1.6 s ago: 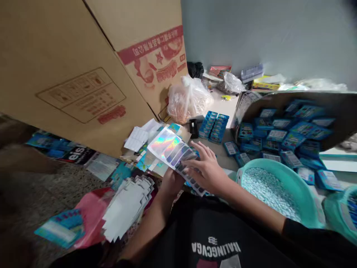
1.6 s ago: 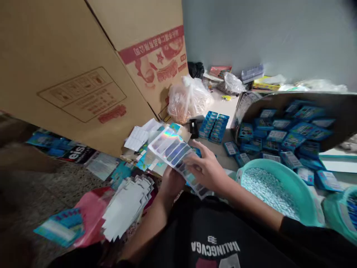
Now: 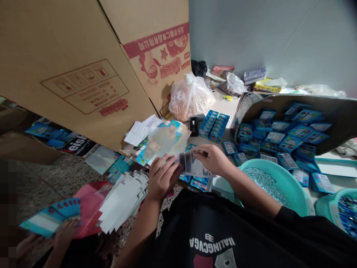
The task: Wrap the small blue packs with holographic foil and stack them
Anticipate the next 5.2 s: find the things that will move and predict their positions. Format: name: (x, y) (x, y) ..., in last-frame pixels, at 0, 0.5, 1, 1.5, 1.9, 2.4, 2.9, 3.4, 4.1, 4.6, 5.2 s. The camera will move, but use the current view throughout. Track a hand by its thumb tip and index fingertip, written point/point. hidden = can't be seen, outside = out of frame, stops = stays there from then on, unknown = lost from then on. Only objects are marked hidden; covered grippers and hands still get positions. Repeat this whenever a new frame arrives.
holographic sticker sheet: (191, 164) (211, 136) (216, 138) (216, 138) (216, 138) (216, 138) (216, 138) (212, 133) (212, 169) (213, 181) (212, 122)
holographic foil strip: hidden (168, 168) (200, 172) (205, 176) (203, 178) (203, 178) (200, 179) (200, 179) hidden hidden hidden
left hand: (179, 170)/(181, 164) (173, 165)/(167, 161) (199, 166)/(196, 167) (204, 172)/(202, 174) (203, 175)/(199, 172) (202, 177)/(195, 175) (196, 176)/(194, 177) (181, 162)/(179, 163) (190, 156)/(200, 149) (190, 167)/(199, 162) (179, 166)/(176, 166)
right hand: (195, 154)/(188, 153) (214, 127)/(213, 119) (204, 173)/(201, 169) (207, 177)/(206, 178) (209, 179)/(209, 174) (208, 177)/(214, 181) unknown

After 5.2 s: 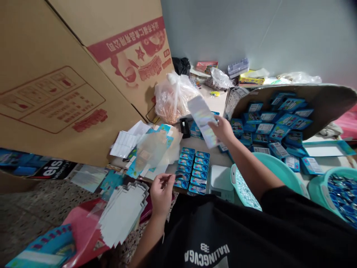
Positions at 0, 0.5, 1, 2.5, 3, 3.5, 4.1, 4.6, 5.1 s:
holographic sticker sheet: (204, 121) (211, 112) (211, 112) (208, 111) (181, 122) (186, 143) (213, 176) (214, 178) (210, 178)
holographic foil strip: (170, 177) (198, 172) (205, 173) (200, 173) hidden hidden hidden hidden hidden
left hand: (175, 175)/(172, 176) (198, 169)/(194, 172) (205, 171)/(201, 173) (188, 176)/(190, 178) (181, 139)/(173, 133) (194, 150)/(194, 142) (194, 184)/(179, 166) (191, 177)/(190, 162) (179, 175)/(186, 167)
right hand: (212, 124)/(214, 118) (200, 173)/(199, 166) (207, 174)/(208, 171) (218, 120)/(218, 110) (197, 123)/(188, 118) (201, 156)/(198, 145) (230, 173)/(220, 167) (208, 168)/(198, 171) (200, 163)/(189, 166)

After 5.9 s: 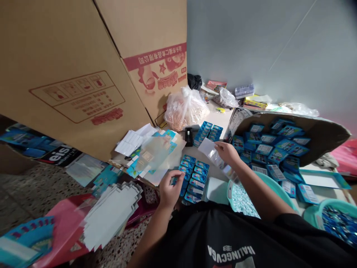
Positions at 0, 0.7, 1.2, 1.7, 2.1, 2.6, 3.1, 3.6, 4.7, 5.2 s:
holographic sticker sheet: (218, 159) (219, 156) (219, 156) (219, 156) (219, 156) (219, 156) (215, 148) (201, 177) (225, 158) (227, 158)
holographic foil strip: (180, 174) (204, 175) (203, 177) (202, 177) (199, 177) (199, 177) hidden hidden hidden hidden
holographic foil strip: hidden hidden hidden hidden hidden hidden hidden hidden (186, 183) (201, 171)
left hand: (182, 175)/(182, 174) (203, 172)/(201, 174) (201, 174)/(200, 177) (198, 174)/(196, 164) (186, 178)/(186, 170) (159, 202)/(156, 198) (159, 197)/(157, 193) (190, 168)/(196, 163) (186, 183)/(181, 182) (201, 166)/(196, 167)
right hand: (216, 147)/(212, 144) (204, 178)/(207, 181) (205, 178)/(207, 168) (203, 178)/(206, 170) (207, 180)/(205, 173) (213, 167)/(212, 165) (222, 160)/(218, 157) (207, 179)/(197, 168) (227, 162)/(229, 151) (202, 172)/(201, 176)

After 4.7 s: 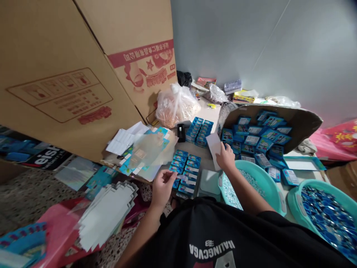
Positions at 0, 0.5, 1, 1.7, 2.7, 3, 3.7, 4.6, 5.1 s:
holographic sticker sheet: (215, 150) (217, 149) (217, 149) (217, 149) (217, 149) (217, 149) (217, 149) (208, 148) (197, 172)
holographic foil strip: (177, 174) (192, 163) (196, 160) (196, 161) (196, 164) (197, 163) (196, 163) (197, 161) hidden
left hand: (177, 173)/(173, 174) (191, 158)/(188, 159) (193, 153)/(192, 155) (194, 158)/(191, 160) (195, 160)/(194, 164) (195, 161)/(194, 164) (194, 161)/(191, 162) (183, 165)/(181, 168) (186, 171)/(190, 165)
right hand: (217, 153)/(218, 143) (193, 163)/(193, 167) (202, 156)/(198, 164) (201, 160)/(203, 168) (201, 161)/(200, 167) (201, 162)/(200, 168) unknown

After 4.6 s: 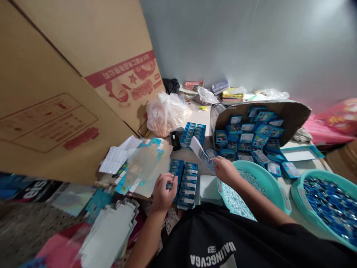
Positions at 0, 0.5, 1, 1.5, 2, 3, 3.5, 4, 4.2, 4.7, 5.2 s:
holographic sticker sheet: (202, 154) (190, 186) (185, 184) (180, 165) (200, 125) (201, 121) stops
holographic foil strip: hidden hidden hidden (163, 186) (159, 189) (192, 161) (192, 156) (192, 158) (191, 158) (194, 163) (192, 164)
left hand: (177, 179)/(174, 182) (177, 188)/(180, 181) (173, 187)/(174, 181) (165, 191)/(164, 191) (160, 187)/(153, 183) (191, 162)/(191, 160) (190, 155)/(189, 152) (191, 159)/(187, 157) (190, 158)/(184, 156) (191, 162)/(188, 160) (190, 164)/(187, 160)
right hand: (215, 166)/(210, 163) (207, 176)/(197, 179) (200, 174)/(192, 176) (196, 162)/(193, 162) (202, 134)/(206, 130) (196, 163)/(198, 167) (195, 160)/(196, 164) (197, 162)/(197, 156) (197, 162)/(195, 156) (198, 166)/(198, 162) (198, 167)/(195, 164)

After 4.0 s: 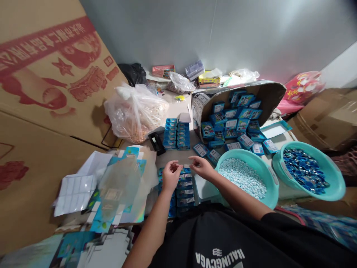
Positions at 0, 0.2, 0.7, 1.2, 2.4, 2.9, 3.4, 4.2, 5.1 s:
holographic sticker sheet: (184, 118) (184, 118) (184, 118) (184, 118) (164, 128) (159, 183) (201, 153) (204, 165) (200, 175)
holographic foil strip: (185, 166) (184, 166) (187, 168) (185, 169) (178, 172) hidden hidden hidden hidden
right hand: (190, 166)/(188, 158) (190, 166)/(186, 160) (191, 168)/(190, 163) (190, 168)/(186, 166) (182, 132)/(179, 130) (192, 189)/(186, 177) (202, 185)/(197, 168) (206, 189)/(199, 187) (199, 192)/(196, 192)

